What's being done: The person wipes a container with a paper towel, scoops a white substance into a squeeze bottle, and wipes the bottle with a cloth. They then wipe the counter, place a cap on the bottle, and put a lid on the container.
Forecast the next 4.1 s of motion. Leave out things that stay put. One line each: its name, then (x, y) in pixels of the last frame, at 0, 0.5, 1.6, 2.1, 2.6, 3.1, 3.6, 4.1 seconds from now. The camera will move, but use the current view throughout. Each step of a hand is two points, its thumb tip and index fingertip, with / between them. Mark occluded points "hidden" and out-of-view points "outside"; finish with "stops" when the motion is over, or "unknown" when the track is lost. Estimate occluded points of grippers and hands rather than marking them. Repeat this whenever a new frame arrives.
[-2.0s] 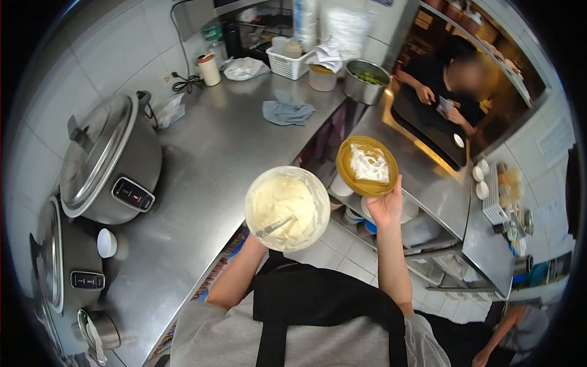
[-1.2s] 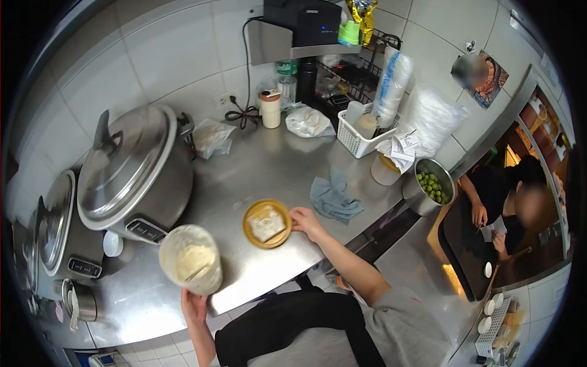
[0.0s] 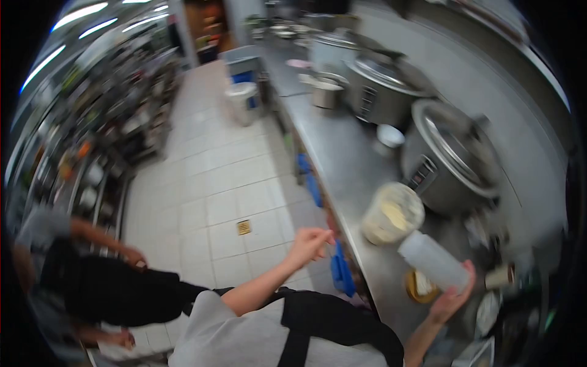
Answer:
translucent squeeze bottle: (435, 262) (263, 228) (298, 197) (345, 170) hidden hidden hidden hidden
left hand: (328, 229)/(332, 241) (247, 213)/(261, 209) (306, 193)/(295, 182) (353, 172)/(347, 154) unknown
right hand: (454, 285)/(469, 260) (288, 254)/(288, 232) (387, 213)/(384, 205) (446, 248)/(452, 240) unknown

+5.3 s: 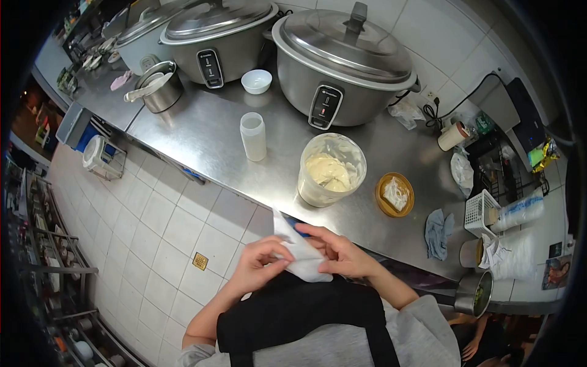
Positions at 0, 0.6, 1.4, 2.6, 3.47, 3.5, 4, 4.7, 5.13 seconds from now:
metal spoon: (324, 182) (324, 182) (331, 179) (349, 152) (356, 151) (356, 151) (354, 148) (351, 144) (354, 153)
white paper towel: (299, 250) (356, 150) (334, 170) (372, 146) (372, 130) (372, 129) (368, 121) (370, 117) (373, 123)
left hand: (287, 261)/(289, 254) (289, 223)/(288, 208) (281, 249)/(282, 241) (294, 171)/(289, 158) (357, 133)/(364, 118) (356, 131)/(361, 118) (356, 130)/(355, 122) (365, 122)/(359, 119) (361, 130)/(358, 123)
right hand: (316, 263)/(297, 233) (354, 144)/(356, 137) (334, 166)/(331, 155) (377, 138)/(370, 134) (370, 134)/(372, 124) (370, 137)/(374, 129) (355, 124)/(376, 125) (369, 122)/(378, 125) (363, 120)/(377, 125)

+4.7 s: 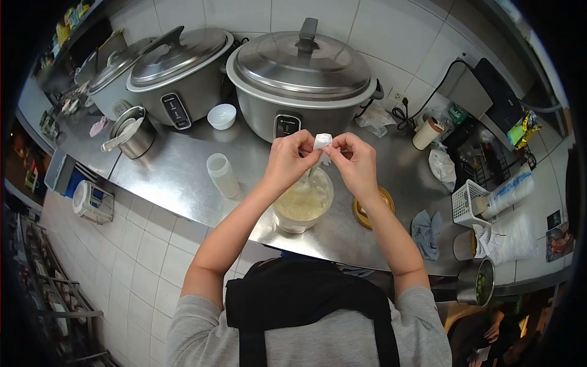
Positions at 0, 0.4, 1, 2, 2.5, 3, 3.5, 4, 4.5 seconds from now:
metal spoon: (311, 172) (316, 179) (306, 165) (316, 192) (321, 206) (320, 204) (320, 202) (313, 199) (312, 199)
white paper towel: (323, 143) (327, 148) (321, 168) (324, 194) (325, 206) (318, 200) (311, 194) (302, 187) (304, 193)
left hand: (320, 148)/(314, 147) (318, 157)/(314, 151) (294, 156)/(294, 132) (279, 221)/(274, 188) (285, 215)/(278, 183) (321, 209)/(322, 197) (315, 198)/(312, 190) (305, 191)/(298, 187) (306, 193)/(301, 191)
right hand: (324, 148)/(334, 148) (318, 147)/(334, 148) (321, 168)/(325, 162) (311, 184)/(315, 181) (338, 203)/(341, 199) (328, 206)/(333, 200) (426, 239)/(437, 240) (475, 171)/(483, 168) (499, 155)/(503, 154)

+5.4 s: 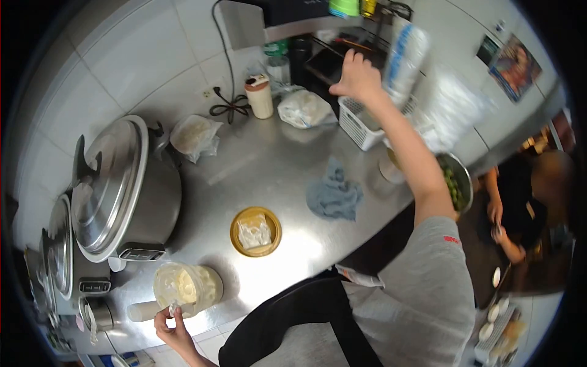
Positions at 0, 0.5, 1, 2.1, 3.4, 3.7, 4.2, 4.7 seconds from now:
black smartphone: (327, 64) (435, 282) (438, 297) (436, 285) stops
right hand: (338, 86)/(354, 51) (420, 290)/(453, 281) (346, 208)/(365, 195) (454, 286)/(454, 278) (455, 286)/(454, 276) (457, 287)/(450, 277) (457, 285)/(449, 276) (460, 283)/(448, 276)

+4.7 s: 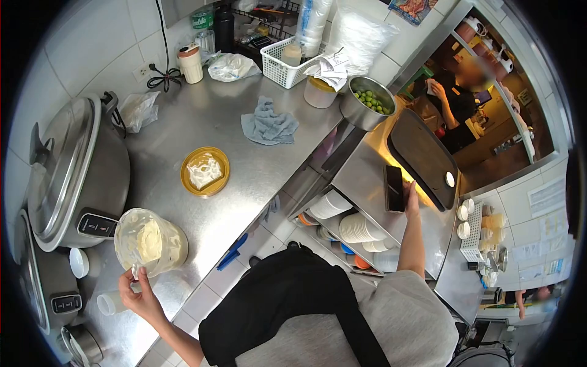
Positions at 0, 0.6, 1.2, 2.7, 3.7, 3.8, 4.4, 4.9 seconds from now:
black smartphone: (395, 188) (394, 189) (391, 187) (364, 182) (407, 183) (407, 183) (407, 183) hidden
left hand: (140, 265)/(137, 271) (139, 266)/(136, 271) (138, 266)/(135, 271) (139, 262)/(126, 263) (138, 262)/(132, 266) (138, 262)/(133, 266) (142, 262)/(132, 262) (145, 268)/(138, 271)
right hand: (415, 178)/(401, 179) (415, 178)/(400, 178) (382, 185)/(407, 174) (366, 196)/(387, 174) (397, 213)/(413, 203) (398, 213)/(414, 204) (336, 305)/(340, 298) (340, 310)/(344, 308)

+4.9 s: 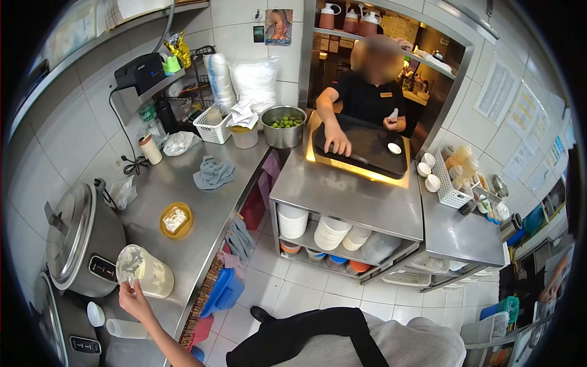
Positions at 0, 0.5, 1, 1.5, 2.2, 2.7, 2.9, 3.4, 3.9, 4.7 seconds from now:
translucent squeeze bottle: (127, 328) (127, 328) (127, 328) (127, 328) (122, 325) (127, 312) (142, 313) (152, 301) (110, 287) (94, 264)
metal spoon: (133, 272) (133, 276) (127, 268) (131, 263) (120, 259) (112, 255) (117, 260) (130, 269) (121, 237) (50, 231)
white paper towel: (131, 281) (133, 282) (124, 271) (125, 260) (118, 252) (112, 245) (115, 264) (130, 259) (122, 208) (36, 201)
left hand: (134, 278)/(130, 282) (137, 280)/(131, 282) (126, 269)/(123, 271) (127, 262)/(118, 262) (127, 320)/(115, 321) (133, 312)/(119, 304) (148, 316)/(133, 300) (158, 309)/(144, 290) (120, 294)/(104, 281) (103, 267)/(86, 259)
right hand: (348, 314)/(352, 311) (240, 224)/(238, 219) (214, 178)/(212, 171) (127, 243)/(118, 237) (125, 265)/(127, 259) (111, 243)/(113, 240) (117, 259)/(118, 256) (126, 254)/(130, 254) (118, 195)/(121, 200) (27, 195)/(34, 192)

